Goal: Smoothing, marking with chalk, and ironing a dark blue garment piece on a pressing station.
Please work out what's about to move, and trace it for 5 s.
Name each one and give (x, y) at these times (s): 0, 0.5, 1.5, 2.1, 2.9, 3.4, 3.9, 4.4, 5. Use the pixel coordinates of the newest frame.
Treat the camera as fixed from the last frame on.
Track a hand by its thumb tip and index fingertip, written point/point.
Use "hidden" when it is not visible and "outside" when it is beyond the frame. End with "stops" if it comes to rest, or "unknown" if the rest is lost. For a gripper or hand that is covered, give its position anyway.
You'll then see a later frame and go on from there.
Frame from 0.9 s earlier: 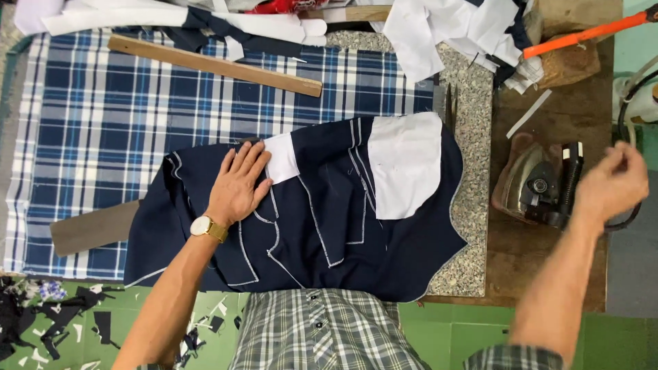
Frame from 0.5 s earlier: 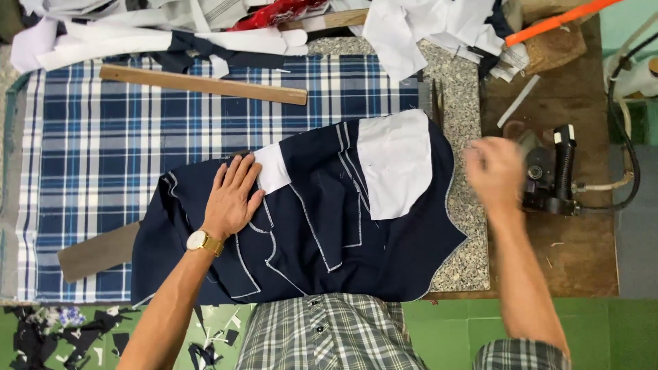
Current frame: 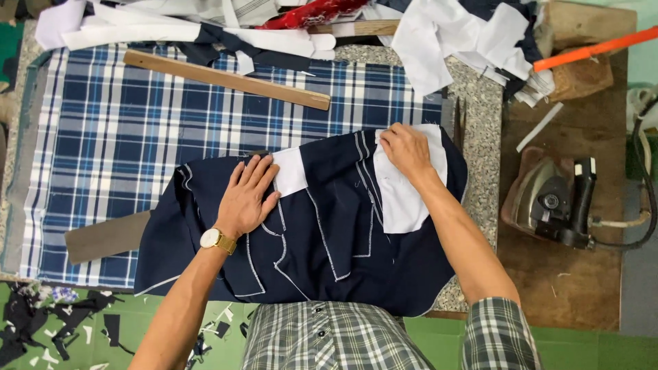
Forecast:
steam iron with black handle: (551, 202) (551, 202) (551, 202) (561, 196) (580, 250) (431, 274) (283, 235) (273, 223) (281, 241)
gray-brown rectangular pressing block: (109, 236) (109, 236) (109, 236) (109, 236) (109, 236) (109, 236) (109, 236) (108, 239) (89, 246)
left hand: (281, 193)/(277, 165) (281, 194)/(277, 166) (291, 221)/(275, 192) (209, 293)/(193, 280) (134, 315)/(121, 309) (224, 206)/(237, 195) (166, 202)/(163, 208) (146, 253)/(146, 213) (74, 237)/(54, 221)
right hand: (381, 139)/(384, 139) (427, 109)/(427, 113) (533, 206)/(539, 195) (569, 184)/(587, 177) (603, 218)/(608, 252) (432, 246)/(446, 232) (246, 213)/(275, 195) (234, 197)/(264, 194) (250, 229)/(277, 225)

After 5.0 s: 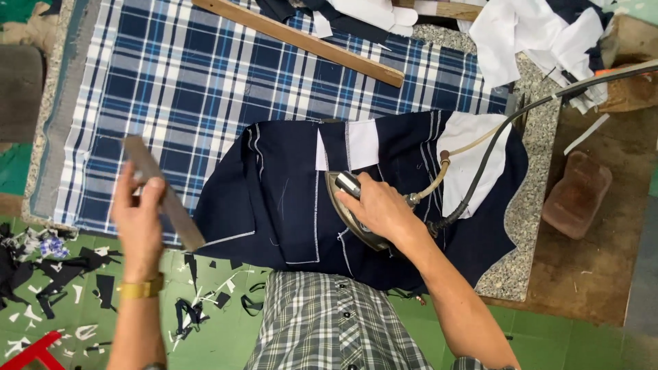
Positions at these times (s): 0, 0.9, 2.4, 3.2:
steam iron with black handle: (362, 210) (528, 277) (602, 208) (602, 208)
gray-brown rectangular pressing block: (164, 193) (352, 177) (271, 167) (151, 160)
dark blue garment piece with white pocket: (344, 206) (344, 206) (344, 206) (358, 200)
left hand: (159, 181)/(131, 162) (372, 180)/(359, 151) (292, 172)/(275, 146) (258, 156)/(238, 132)
right hand: (339, 194)/(358, 194) (524, 247)/(526, 255) (591, 237)/(595, 230) (445, 146)/(452, 119)

